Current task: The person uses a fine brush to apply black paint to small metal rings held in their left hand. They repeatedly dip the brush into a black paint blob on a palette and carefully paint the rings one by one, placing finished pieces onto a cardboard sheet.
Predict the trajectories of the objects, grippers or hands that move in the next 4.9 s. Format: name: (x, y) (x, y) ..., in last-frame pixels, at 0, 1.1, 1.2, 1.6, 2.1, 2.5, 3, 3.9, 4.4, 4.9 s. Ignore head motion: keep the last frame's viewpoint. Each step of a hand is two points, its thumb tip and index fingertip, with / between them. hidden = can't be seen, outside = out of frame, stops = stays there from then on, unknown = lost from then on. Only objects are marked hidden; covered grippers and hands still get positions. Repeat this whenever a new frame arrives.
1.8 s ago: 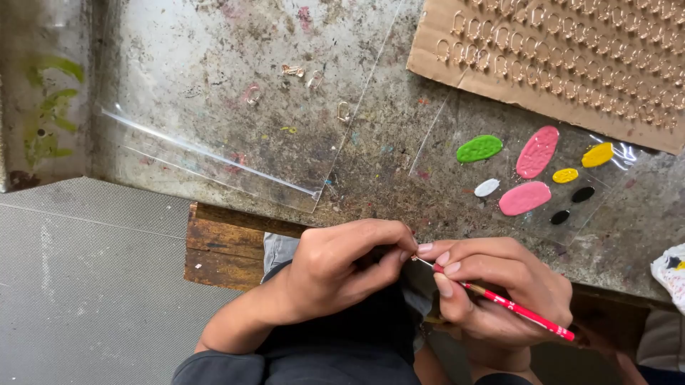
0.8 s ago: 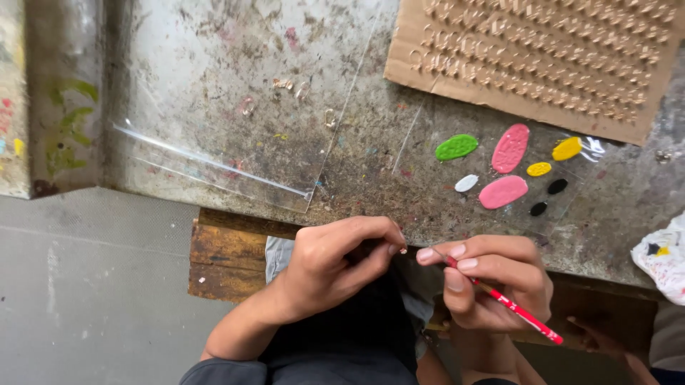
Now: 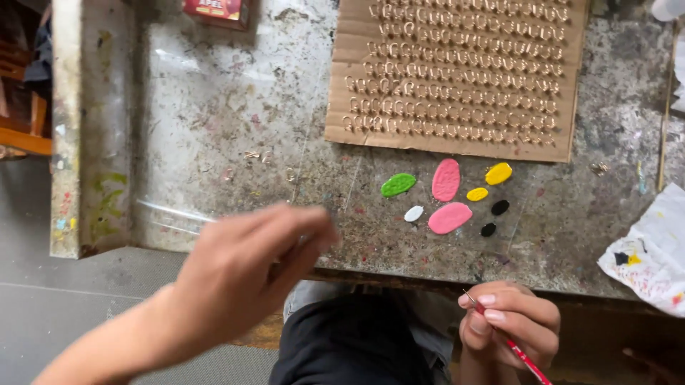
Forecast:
red fine paintbrush: (512, 344) (491, 325) (492, 325) (495, 326) (497, 329) (493, 335) (499, 337) (501, 340) (498, 338) (513, 335)
small gold ring: (354, 252) (355, 64) (356, 65) (359, 65) hidden hidden hidden hidden hidden hidden
small gold ring: (291, 175) (291, 175) (291, 175) (291, 175) hidden hidden hidden (337, 233) (343, 234) (343, 234)
left hand: (327, 239)/(329, 235) (346, 52)/(353, 54) (341, 52)/(348, 57) (345, 49)/(351, 57) (288, 81)/(332, 75) (236, 172)/(232, 143) (279, 182)/(288, 175) (323, 236)/(325, 226) (325, 234)/(325, 225) (310, 250)/(336, 247)
right hand: (482, 317)/(497, 318) (472, 304)/(487, 309) (474, 304)/(488, 308) (474, 304)/(490, 310) (479, 301)/(493, 313) (469, 304)/(485, 313) (474, 303)/(487, 305) (472, 304)/(486, 309) (472, 308)/(484, 309) (494, 302)/(509, 313)

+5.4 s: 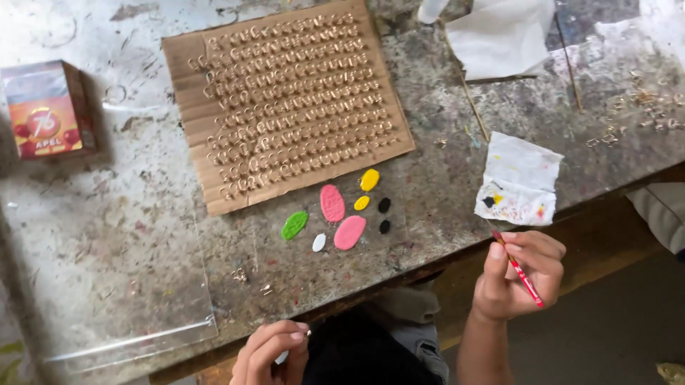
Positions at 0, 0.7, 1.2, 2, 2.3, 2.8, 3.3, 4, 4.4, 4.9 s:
red fine paintbrush: (518, 268) (506, 264) (416, 265) (365, 244) (365, 243) (411, 255) (357, 312) (344, 317) (345, 318) (349, 327)
small gold ring: (308, 333) (300, 321) (302, 319) (296, 314) (297, 310) (295, 315) (293, 310) stops
left hand: (302, 334)/(296, 337) (305, 321)/(295, 325) (297, 324)/(295, 321) (290, 317)/(289, 316) (289, 315)/(290, 313) (288, 316)/(287, 317) (288, 312)/(285, 309) stops
right hand: (502, 244)/(514, 254) (499, 236)/(506, 254) (387, 249)/(402, 251) (338, 233)/(347, 233) (339, 232)/(348, 234) (385, 248)/(402, 240) (321, 309)/(330, 303) (313, 315)/(319, 313) (312, 314)/(320, 313) (321, 327)/(330, 320)

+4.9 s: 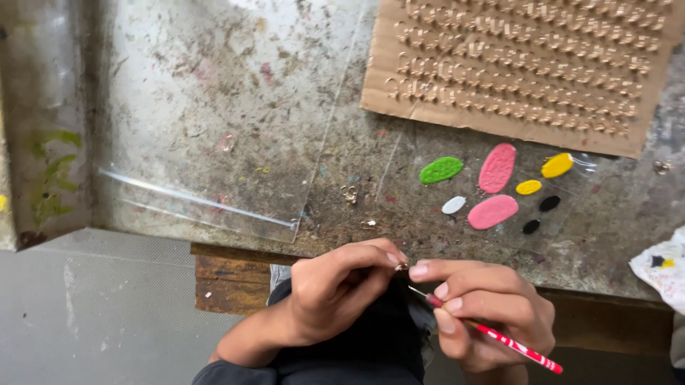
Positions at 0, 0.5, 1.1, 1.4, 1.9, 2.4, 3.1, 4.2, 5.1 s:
red fine paintbrush: (486, 330) (565, 243) (558, 241) (557, 242) (579, 294) (485, 312) (473, 311) stops
right hand: (445, 310)/(453, 306) (528, 204)/(550, 215) (525, 201)/(548, 222) (524, 200)/(546, 221) (534, 270)/(556, 261) (431, 279)/(443, 282) (423, 280)/(434, 282) stops

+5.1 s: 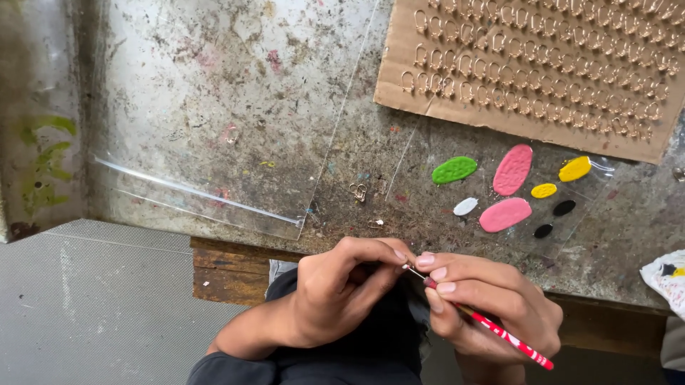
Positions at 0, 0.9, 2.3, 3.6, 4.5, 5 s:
red fine paintbrush: (482, 320) (477, 321) (480, 320) (482, 320) (469, 333) (479, 382)
small gold ring: (406, 266) (405, 266) (405, 266) (406, 266) (416, 310) (421, 347)
left hand: (397, 268)/(394, 258) (396, 267)/(393, 257) (396, 268)/(392, 258) (396, 269)/(392, 259) (398, 309)/(404, 304) (413, 330)/(409, 320)
right hand: (430, 288)/(444, 288) (426, 293)/(443, 290) (428, 290)/(443, 288) (433, 289)/(445, 286) (437, 287)/(428, 294) (438, 343)/(428, 334)

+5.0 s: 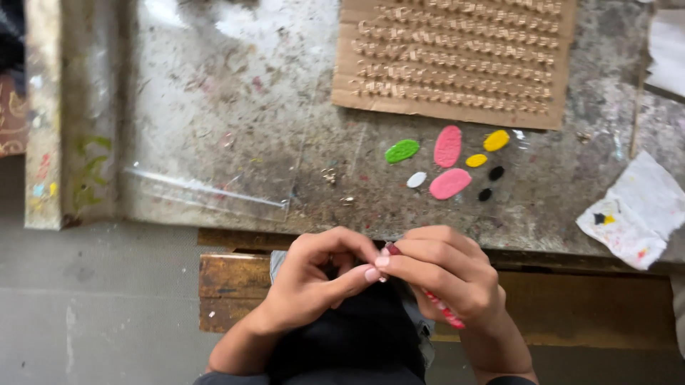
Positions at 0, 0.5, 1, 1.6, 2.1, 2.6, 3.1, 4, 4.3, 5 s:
red fine paintbrush: (426, 291) (636, 282) (615, 275) (548, 251) (551, 211) (556, 218) (449, 263) (434, 264) stops
small gold ring: (383, 278) (381, 249) (383, 246) (381, 241) (380, 237) (381, 235) (378, 237) (369, 237) stops
left hand: (378, 270)/(376, 264) (372, 242)/(370, 248) (374, 239)/(372, 247) (373, 235)/(373, 235) (372, 231)/(373, 230) (371, 228)/(373, 228) (366, 232)/(371, 228) (361, 232)/(366, 232) stops
right hand: (393, 268)/(383, 261) (622, 260)/(634, 264) (631, 269)/(625, 259) (516, 218)/(525, 213) (517, 193)/(523, 195) (519, 198)/(529, 201) (404, 244)/(416, 248) (393, 253)/(404, 250) stops

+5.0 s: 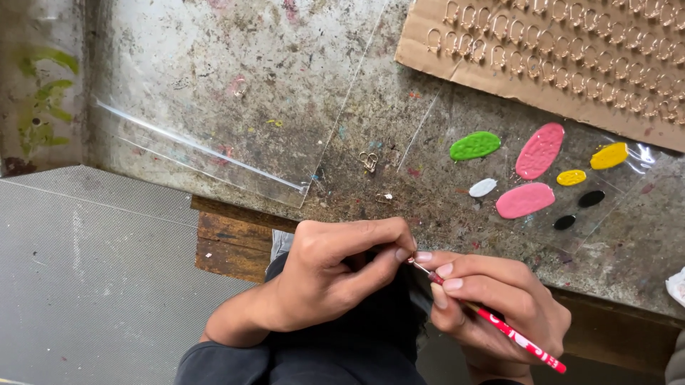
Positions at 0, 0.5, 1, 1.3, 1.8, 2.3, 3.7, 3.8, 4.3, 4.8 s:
red fine paintbrush: (490, 318) (489, 317) (489, 318) (511, 323) (681, 288) (669, 278) (492, 325) (490, 323) (482, 321) (480, 320)
right hand: (435, 290)/(450, 287) (435, 287)/(451, 288) (433, 290)/(451, 288) (462, 293)/(472, 293) (619, 235)/(629, 248) (604, 225)/(615, 238) (435, 291)/(448, 287) (434, 294)/(445, 287) (432, 287)/(441, 281) (429, 288)/(441, 282)

